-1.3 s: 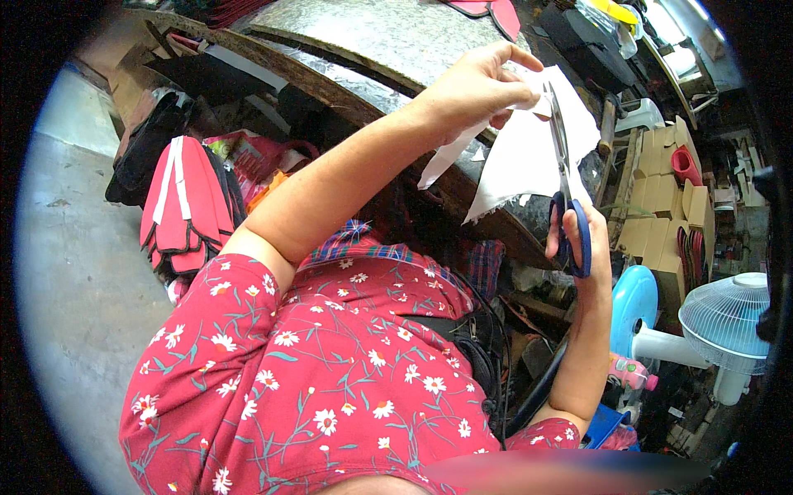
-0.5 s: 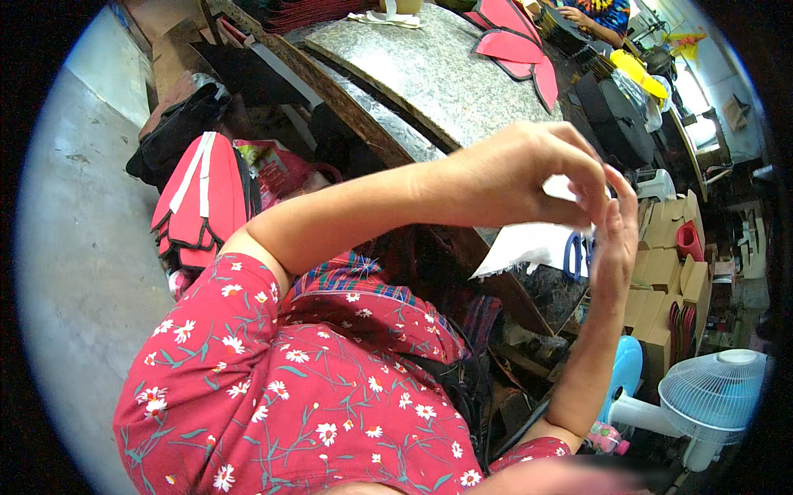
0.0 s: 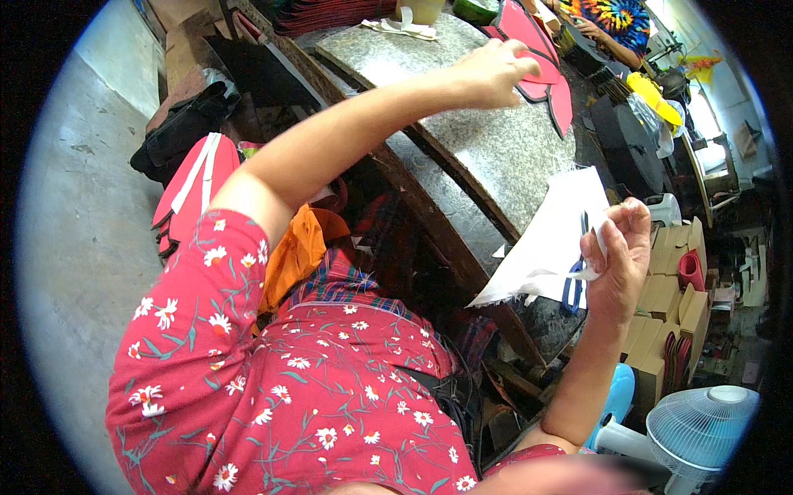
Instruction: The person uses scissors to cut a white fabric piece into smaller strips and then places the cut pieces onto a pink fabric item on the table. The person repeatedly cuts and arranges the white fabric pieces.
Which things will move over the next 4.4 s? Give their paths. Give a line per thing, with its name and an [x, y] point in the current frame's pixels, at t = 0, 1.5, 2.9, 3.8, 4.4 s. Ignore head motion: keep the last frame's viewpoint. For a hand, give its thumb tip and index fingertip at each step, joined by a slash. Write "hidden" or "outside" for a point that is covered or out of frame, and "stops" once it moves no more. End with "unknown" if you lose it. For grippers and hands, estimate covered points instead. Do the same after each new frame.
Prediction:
pink three-petal fabric panel: [525, 37] [490, 170] [518, 180] [474, 184] [477, 212]
white fabric strip: [582, 272] [490, 135] [542, 153] [530, 156] [558, 182]
left hand: [521, 95]/[534, 78] [459, 191]/[466, 164] [525, 201]/[524, 155] [504, 175]/[515, 151] [532, 201]/[536, 178]
right hand: [605, 224]/[623, 202] [514, 135]/[518, 120] [565, 156]/[570, 141] [576, 312]/[593, 300] [582, 312]/[597, 302]

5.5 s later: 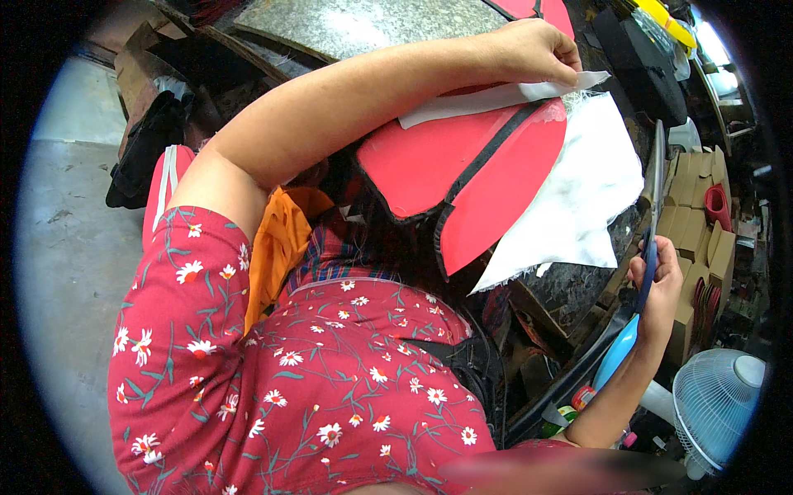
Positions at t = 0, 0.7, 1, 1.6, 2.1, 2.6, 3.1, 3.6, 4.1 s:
blue-handled scissors: [653, 229] [592, 166] [610, 191] [637, 244] [635, 230] [641, 234] [639, 237] [642, 232] [637, 238]
pink three-petal fabric panel: [458, 155] [462, 151] [460, 151] [460, 151] [454, 119] [423, 74] stops
white fabric strip: [489, 99] [491, 100] [477, 101] [477, 101] [518, 73] [427, 38] stops
small white fabric scrap: hidden [590, 85] [563, 9] hidden hidden [528, 4] outside outside outside
left hand: [570, 83]/[569, 74] [587, 82]/[583, 76] [560, 4]/outside outside [484, 120]/[511, 74] [520, 13]/outside outside outside outside
right hand: [625, 255]/[635, 241] [577, 198]/[611, 194] [597, 220]/[617, 226] [637, 238]/[624, 228] [618, 232]/[620, 225] [621, 237]/[623, 230] stops

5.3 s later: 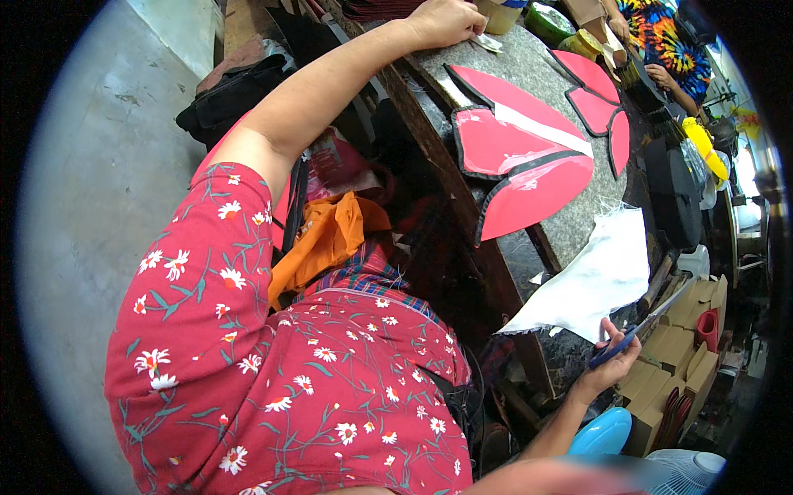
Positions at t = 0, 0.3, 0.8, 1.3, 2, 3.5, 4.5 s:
blue-handled scissors: [639, 328] [639, 326] [636, 322] [637, 349] [686, 336] [582, 387] [561, 377]
large white fabric piece: [596, 278] [596, 278] [596, 278] [606, 275] [605, 276] [610, 276] [617, 284]
left hand: [470, 31]/[470, 33] [483, 34]/[484, 34] [557, 256]/[574, 253] [559, 317]/[574, 305] [571, 318]/[594, 295] [598, 281]/[626, 266] [581, 343]/[630, 277]
right hand: [623, 335]/[624, 330] [623, 337]/[624, 329] [617, 330]/[619, 326] [598, 357]/[616, 355] [645, 336]/[663, 332] [566, 429]/[550, 392] [542, 413]/[534, 393]

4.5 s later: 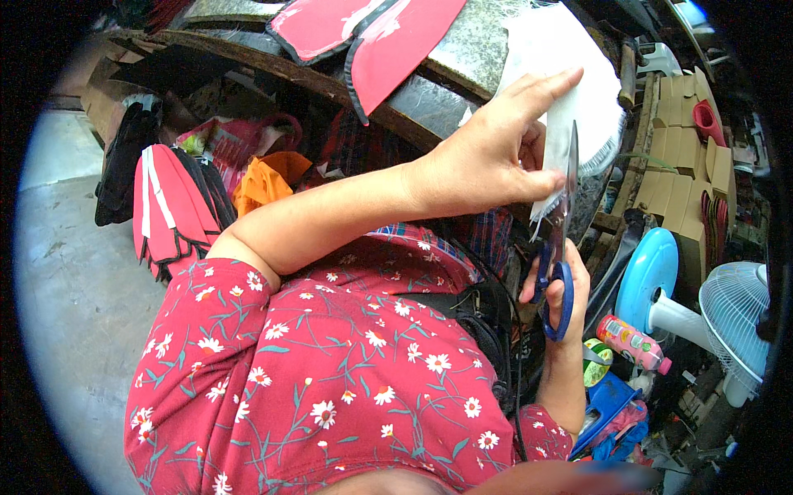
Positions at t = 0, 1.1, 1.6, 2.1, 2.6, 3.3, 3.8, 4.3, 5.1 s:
blue-handled scissors: [559, 229] [555, 222] [554, 218] [560, 207] [560, 198] [545, 206] [581, 146] hidden hidden
large white fabric piece: [564, 93] [556, 85] [557, 74] [553, 73] [553, 72] [533, 115] stops
white fabric strip: hidden hidden hidden hidden [533, 226] [476, 167] [482, 126] [535, 222] [523, 234]
left hand: [558, 180]/[573, 76] [547, 187]/[556, 91] [547, 186]/[549, 79] [545, 201]/[551, 88] [540, 201]/[549, 91] [482, 127]/[511, 116] [464, 131]/[502, 90] [499, 204]/[513, 197] [494, 171]/[490, 180]
right hand: [554, 285]/[541, 260] [560, 259]/[536, 249] [553, 245]/[534, 239] [558, 230]/[538, 223] [556, 219]/[537, 227] [548, 256]/[533, 237] [580, 180]/[597, 175] [553, 109]/[487, 72] [548, 97]/[469, 115]

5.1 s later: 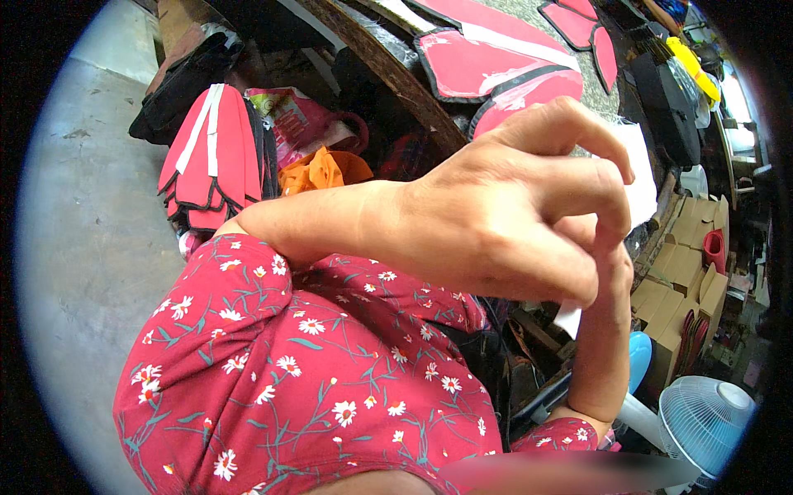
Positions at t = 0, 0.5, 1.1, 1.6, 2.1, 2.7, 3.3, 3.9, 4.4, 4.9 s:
blue-handled scissors: hidden [616, 252] [616, 252] [616, 252] [616, 252] [616, 252] [616, 252] [616, 252] [614, 253] [648, 247]
pink three-petal fabric panel: [498, 64] [501, 72] [518, 80] [525, 82] [507, 76] [505, 79] [506, 87] [513, 83] [493, 91] [490, 130]
white fabric strip: [519, 46] [519, 46] [519, 46] [519, 46] [519, 46] [519, 46] [519, 46] [519, 46] [519, 46] [528, 98]
white fabric strip: [569, 317] [574, 114] [530, 103] [550, 101] [553, 86] [561, 82] [552, 89] [537, 91] [578, 94] [524, 137]
left hand: [573, 268]/[575, 277] [489, 171]/[503, 133] [508, 172]/[524, 134] [523, 176]/[534, 120] [545, 133]/[539, 98] [532, 99]/[544, 86] [528, 119]/[545, 93] [499, 134]/[507, 101] [555, 135]/[560, 104] [582, 113]/[577, 83]
right hand: [618, 220]/[552, 205] [593, 121]/[595, 123] [546, 93]/[545, 91] [585, 88]/[577, 63] [565, 74]/[569, 61] [576, 71]/[583, 58] [588, 104]/[586, 74] [616, 138]/[624, 108] [599, 291]/[618, 279] [621, 276]/[635, 262]

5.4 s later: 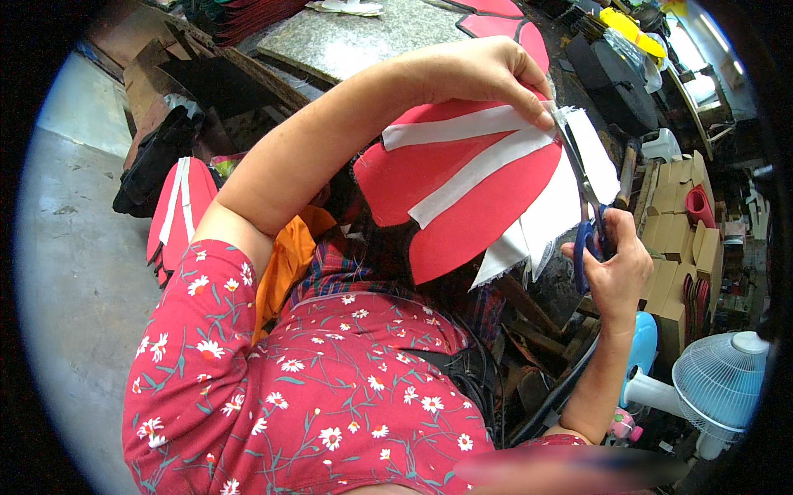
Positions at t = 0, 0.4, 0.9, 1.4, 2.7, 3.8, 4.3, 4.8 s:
blue-handled scissors: [589, 202] [594, 219] [587, 209] [569, 207] [564, 203] [571, 214] stops
pink three-petal fabric panel: [458, 173] [459, 162] [436, 140] [404, 111] [173, 221] stops
white fabric strip: [458, 126] [456, 122] [410, 104] [385, 91] [161, 203] stops
white fabric strip: [478, 171] [483, 164] [457, 124] [429, 108] [179, 204] stops
triangular white fabric scrap: [539, 247] [539, 247] [539, 247] [539, 247] [539, 247] [542, 230] [464, 83] [431, 38]
left hand: [546, 131]/[544, 118] [542, 114]/[537, 99] [480, 80]/[497, 33] [377, 143]/[403, 125] [360, 207]/[373, 178] [523, 193]/[524, 188] [467, 36]/[471, 44] [464, 141]/[453, 125]
right hand: [565, 244]/[604, 222] [578, 238]/[595, 239] [588, 232]/[602, 228] [586, 217]/[604, 203] [577, 229]/[591, 210] [567, 247]/[581, 237] [568, 249]/[583, 241] [569, 247]/[582, 235]

